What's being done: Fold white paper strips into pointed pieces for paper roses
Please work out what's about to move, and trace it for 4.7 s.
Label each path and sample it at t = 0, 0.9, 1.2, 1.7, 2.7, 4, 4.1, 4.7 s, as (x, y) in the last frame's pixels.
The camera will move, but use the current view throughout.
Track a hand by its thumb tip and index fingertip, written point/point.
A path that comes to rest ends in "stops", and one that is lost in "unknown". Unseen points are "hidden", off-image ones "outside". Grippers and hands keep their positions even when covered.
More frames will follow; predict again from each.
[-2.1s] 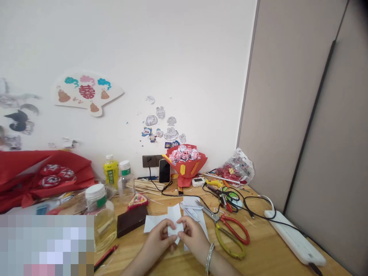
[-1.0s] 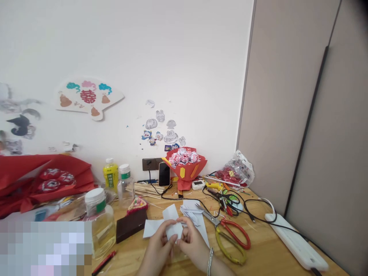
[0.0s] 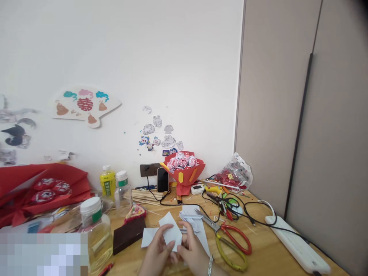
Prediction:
folded white paper strip: (171, 232) (176, 246) (175, 237) (176, 231) stops
left hand: (176, 238)/(172, 227) (172, 237)/(169, 243) (172, 237)/(168, 244) (174, 236)/(173, 238) (181, 246)/(181, 242) (182, 244)/(181, 240) (179, 248)/(179, 231) (177, 251)/(178, 254)
right hand: (176, 249)/(177, 226) (183, 235)/(179, 232) (189, 227)/(186, 219) (176, 251)/(174, 248) (182, 246)/(179, 236) (185, 247)/(179, 236) (186, 246)/(180, 235) (184, 245)/(178, 233)

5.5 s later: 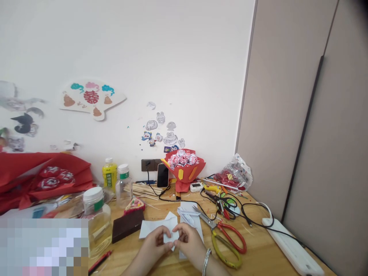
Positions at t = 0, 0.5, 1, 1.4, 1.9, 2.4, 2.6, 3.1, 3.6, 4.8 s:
folded white paper strip: (171, 232) (171, 235) (171, 236) (170, 231) (169, 228) (173, 232) (174, 233) (174, 236) (173, 234) (174, 241)
left hand: (176, 243)/(170, 240) (176, 244)/(170, 240) (175, 242)/(172, 238) (175, 237)/(170, 234) (173, 234)/(172, 231) (165, 223)/(164, 221) (167, 228)/(163, 231) (169, 230)/(170, 235) (167, 228)/(170, 223) (171, 231)/(168, 238)
right hand: (177, 245)/(173, 233) (176, 247)/(172, 236) (176, 245)/(173, 232) (172, 247)/(172, 227) (173, 242)/(177, 219) (181, 237)/(177, 232) (181, 231)/(180, 229) (180, 228)/(179, 226) (181, 227)/(180, 224) (177, 232)/(179, 238)

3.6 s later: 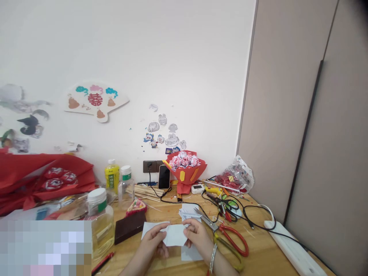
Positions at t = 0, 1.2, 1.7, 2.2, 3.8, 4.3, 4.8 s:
folded white paper strip: (175, 235) (176, 243) (176, 242) (177, 249) (178, 247) (180, 249) (171, 232)
left hand: (170, 230)/(172, 225) (174, 233)/(170, 239) (174, 234)/(170, 243) (176, 235)/(172, 246) unknown
right hand: (183, 229)/(182, 226) (179, 234)/(181, 240) (179, 236)/(179, 240) (179, 241)/(177, 244) (183, 238)/(180, 241) (177, 240)/(179, 245) (176, 244)/(170, 239)

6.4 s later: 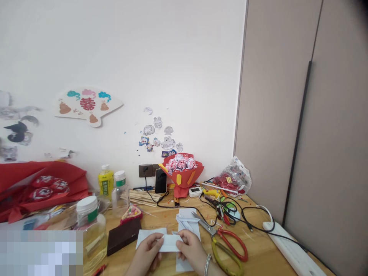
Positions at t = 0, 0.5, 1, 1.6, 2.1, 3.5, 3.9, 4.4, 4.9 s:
folded white paper strip: (170, 243) (170, 239) (169, 239) (171, 247) (170, 250) (172, 247) (172, 249) (171, 253) (171, 254)
left hand: (166, 236)/(166, 242) (164, 236)/(167, 232) (164, 236)/(166, 233) (169, 241)/(166, 249) (171, 244)/(168, 248) (170, 243)/(167, 249) (169, 243)/(167, 251) (170, 245)/(170, 254) (172, 247)/(170, 254)
right hand: (174, 240)/(176, 240) (178, 234)/(174, 232) (178, 235)/(175, 233) (177, 238)/(172, 241) (174, 241)/(173, 250) (178, 235)/(178, 247) (175, 239)/(177, 247) (173, 244)/(173, 257) (173, 246)/(173, 256)

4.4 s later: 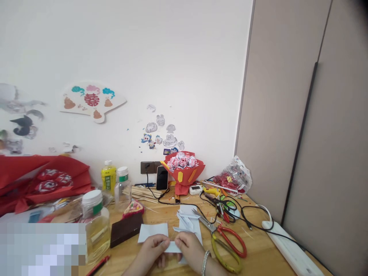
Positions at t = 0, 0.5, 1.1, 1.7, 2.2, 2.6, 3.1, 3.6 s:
folded white paper strip: (172, 248) (172, 248) (171, 245) (170, 238) (170, 243) (169, 243) (169, 240) (169, 244)
left hand: (172, 239)/(171, 248) (173, 241)/(171, 248) (172, 239)/(170, 244) (168, 237)/(169, 235) (170, 234)/(167, 241) (166, 231)/(165, 240) (166, 230)/(166, 240) (171, 235)/(168, 263)
right hand: (174, 239)/(174, 251) (174, 240)/(174, 250) (174, 241)/(172, 247) (173, 248)/(171, 242) (175, 244)/(171, 245) (175, 243)/(173, 248) (173, 241)/(175, 249) (172, 240)/(175, 256)

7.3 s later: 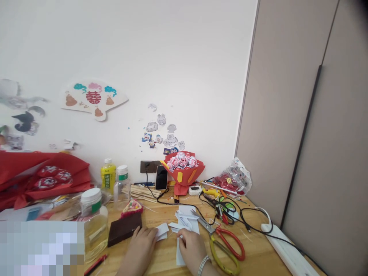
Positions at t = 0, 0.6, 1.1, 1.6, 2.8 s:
white paper strip: (161, 230) (170, 238) (175, 236) (174, 230) (175, 233)
left hand: (154, 236)/(159, 235) (161, 240)/(165, 237) (170, 251)/(172, 226) (167, 240)/(174, 230) (168, 236)/(170, 236)
right hand: (183, 238)/(177, 239) (178, 238)/(176, 238) (177, 228)/(181, 242) (175, 234)/(175, 227) (183, 223)/(183, 235)

